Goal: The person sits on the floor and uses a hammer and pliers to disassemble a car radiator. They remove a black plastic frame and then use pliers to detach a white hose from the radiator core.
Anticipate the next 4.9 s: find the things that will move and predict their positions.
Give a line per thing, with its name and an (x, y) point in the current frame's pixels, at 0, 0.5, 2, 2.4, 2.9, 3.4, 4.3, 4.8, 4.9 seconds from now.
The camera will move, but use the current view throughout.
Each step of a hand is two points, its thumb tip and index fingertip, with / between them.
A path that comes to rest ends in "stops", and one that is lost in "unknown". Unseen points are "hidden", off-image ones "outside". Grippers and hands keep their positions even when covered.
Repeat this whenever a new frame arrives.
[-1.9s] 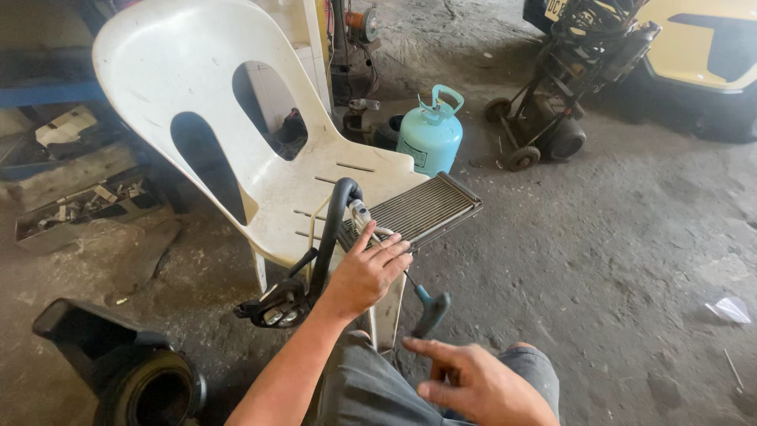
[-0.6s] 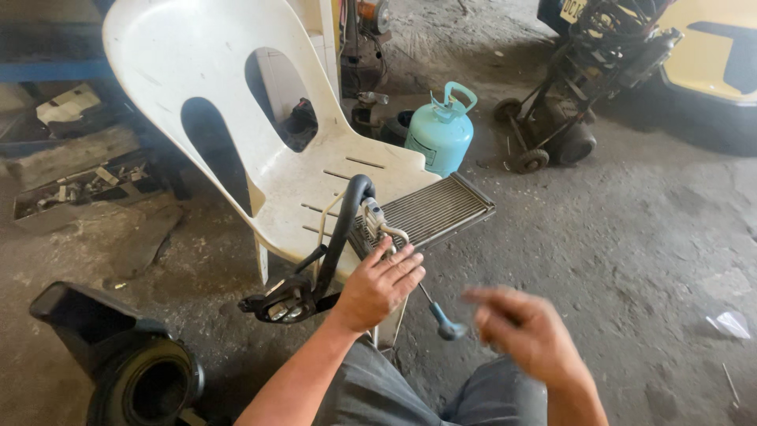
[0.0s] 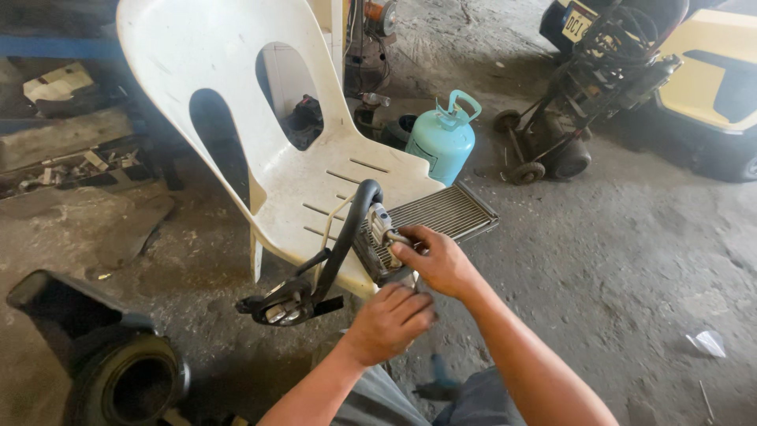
blue T-handle hex key: (436, 369) (385, 245) (372, 378) (383, 370) (322, 418) outside (463, 329) (460, 324) (459, 324)
black hose and pipe assembly with plastic bracket: (334, 260) (298, 296) (349, 265) stops
left hand: (426, 323)/(429, 314) (390, 197)/(388, 187) (357, 314)/(350, 321) (300, 386)/(293, 379) outside outside (417, 256)/(420, 260) stops
right hand: (396, 248)/(401, 231) (399, 255)/(400, 224) (364, 411)/(364, 341) (366, 390)/(356, 355) outside/(306, 414) outside (451, 334)/(451, 302) (448, 326)/(446, 296) (448, 329)/(446, 298)

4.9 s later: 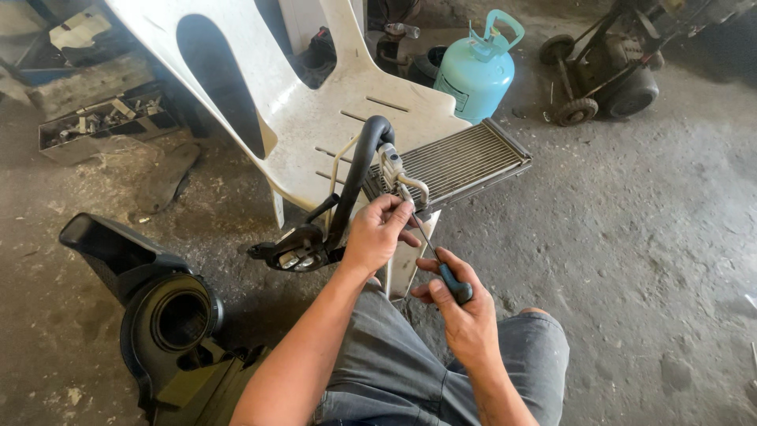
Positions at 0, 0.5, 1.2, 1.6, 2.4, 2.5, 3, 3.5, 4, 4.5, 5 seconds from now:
left hand: (409, 204)/(414, 210) (430, 226)/(430, 243) (424, 223)/(435, 227) (417, 219)/(434, 222) stops
right hand: (436, 282)/(439, 251) (449, 295)/(442, 251) (409, 345)/(416, 299) (426, 342)/(445, 279) (440, 340)/(449, 287) (460, 321)/(483, 273) (461, 323)/(482, 272) (456, 322)/(474, 273) (467, 320)/(478, 274) (473, 320)/(491, 268) (472, 321)/(488, 259)

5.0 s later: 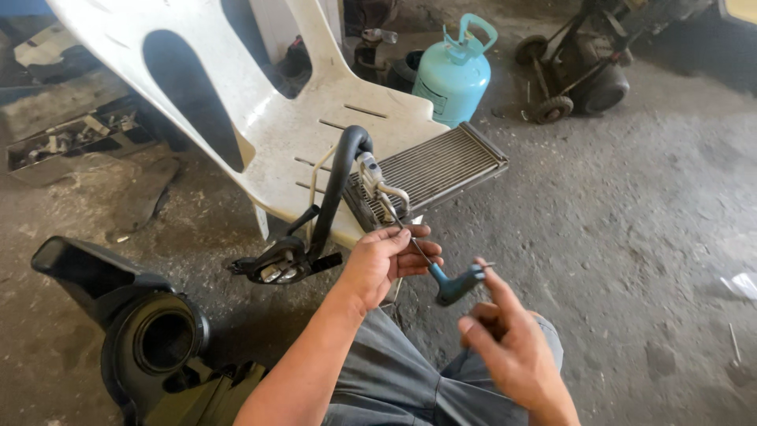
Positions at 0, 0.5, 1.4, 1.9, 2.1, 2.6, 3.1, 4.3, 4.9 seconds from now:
blue T-handle hex key: (446, 283) (449, 284) (453, 301) (454, 235) (418, 194) (416, 198) (409, 188) (410, 194) (352, 158)
finned radiator core: (428, 173) (428, 173) (444, 186) (436, 188) (436, 184) (434, 181) (448, 184) (436, 194) (428, 205)
black hose and pipe assembly with plastic bracket: (324, 220) (324, 220) (334, 228) (327, 228) (325, 227) (321, 223) (329, 198) (323, 215) (359, 244)
left hand: (405, 231)/(426, 230) (407, 234)/(428, 234) (397, 209)/(378, 214) (386, 206)/(374, 209) (381, 208)/(370, 211) (382, 208)/(371, 215) (376, 205)/(359, 205) (364, 179)/(333, 127) (397, 241)/(346, 174)
right hand: (468, 327)/(480, 264) (460, 320)/(480, 262) (456, 339)/(439, 314) (435, 234)/(443, 214) (398, 216)/(396, 195) (400, 216)/(404, 213) (390, 209)/(397, 205) (401, 213)/(399, 201) (385, 165)/(375, 142)

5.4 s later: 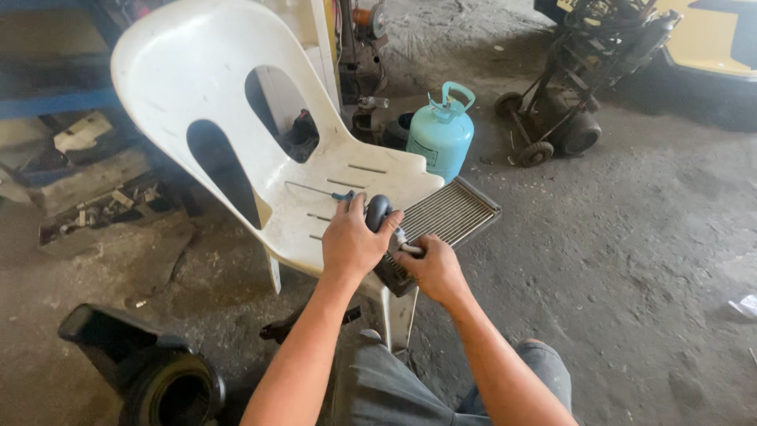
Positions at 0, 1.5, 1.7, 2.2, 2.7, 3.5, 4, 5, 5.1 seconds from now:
finned radiator core: (436, 226) (440, 215) (440, 218) (435, 227) (440, 230) (401, 216) (392, 209) (382, 208) (379, 211)
black hose and pipe assembly with plastic bracket: (373, 231) (378, 245) (365, 282) (363, 290) (361, 284) (374, 300) (359, 293) stops
left hand: (400, 212)/(362, 191) (395, 203)/(374, 194) (395, 207)/(375, 192) (396, 223)/(385, 211) (395, 217)/(387, 204) (373, 288)/(383, 220) (380, 238)/(366, 240) (369, 244)/(356, 242) (372, 252)/(360, 245)
right hand: (398, 255)/(415, 256) (412, 256)/(419, 250) (414, 252)/(421, 248) (415, 238)/(425, 257) (416, 240)/(432, 262) (400, 248)/(404, 271) (390, 247)/(405, 269) (387, 252)/(406, 270) (385, 255)/(408, 271)

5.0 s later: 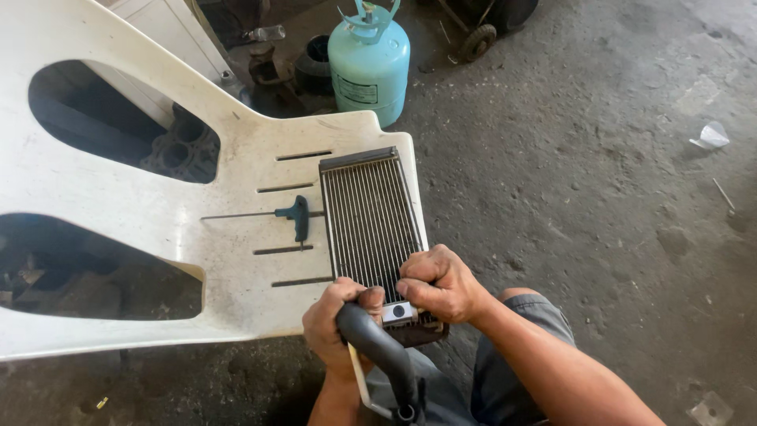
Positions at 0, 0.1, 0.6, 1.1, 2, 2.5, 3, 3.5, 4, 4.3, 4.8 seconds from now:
finned radiator core: (373, 233) (372, 240) (387, 238) (380, 225) (372, 230) (361, 247) (332, 246) (299, 236) (367, 261) (392, 255) (573, 286)
black hose and pipe assembly with plastic bracket: (393, 361) (390, 370) (416, 360) (405, 350) (380, 360) (408, 360) (374, 376) (387, 390) (387, 400) (358, 373) (634, 217)
left hand: (378, 288)/(362, 295) (388, 302)/(371, 302) (413, 311)/(391, 295) (372, 264)/(363, 270) (373, 261)/(359, 276) (365, 272)/(353, 275) (423, 285)/(423, 256) (393, 336)/(345, 261) (386, 359)/(386, 292) (366, 391)/(304, 351) (595, 367)/(604, 332)
right hand: (403, 288)/(433, 297) (403, 293)/(436, 297) (414, 281)/(444, 287) (406, 258)/(404, 274) (392, 262)/(403, 281) (438, 260)/(420, 247) (434, 299)/(424, 243) (443, 297)/(430, 254) (402, 346)/(403, 301) (406, 329)/(400, 308) (605, 345)/(584, 325)

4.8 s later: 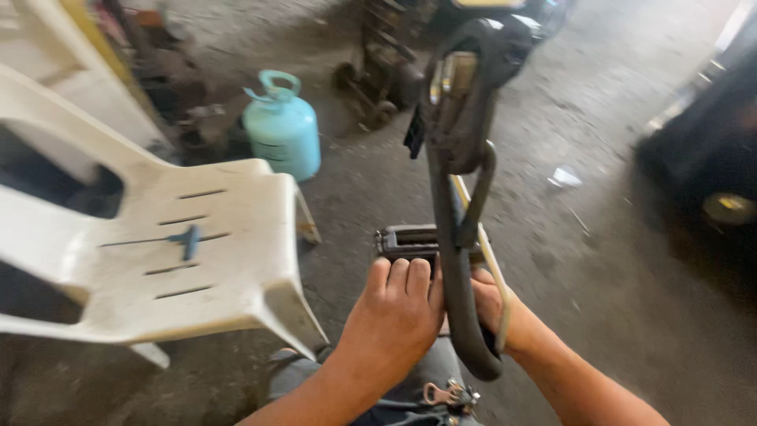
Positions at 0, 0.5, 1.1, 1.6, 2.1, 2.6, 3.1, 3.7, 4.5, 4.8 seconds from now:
finned radiator core: (416, 246) (490, 248) (489, 258) (480, 278) (479, 276) (492, 268) (489, 267) (435, 260) (425, 286) (429, 267)
black hose and pipe assembly with plastic bracket: (455, 195) (523, 208) (488, 224) (479, 239) (480, 232) (549, 220) (527, 211) (648, 234) (405, 160) (226, 211)
left hand: (428, 300)/(430, 271) (472, 314)/(492, 268) (472, 325)/(482, 292) (480, 341)/(474, 323) (498, 349)/(479, 323) (525, 346)/(503, 306) (532, 342)/(508, 298) (436, 276)/(413, 237) (440, 294)/(423, 270) (443, 289)/(416, 242)
right hand: (448, 294)/(437, 285) (488, 348)/(524, 263) (464, 342)/(514, 269) (478, 361)/(515, 297) (500, 365)/(519, 300) (534, 327)/(561, 267) (536, 318)/(554, 258) (632, 333)/(657, 287) (430, 246)/(421, 198) (232, 251)/(248, 239)

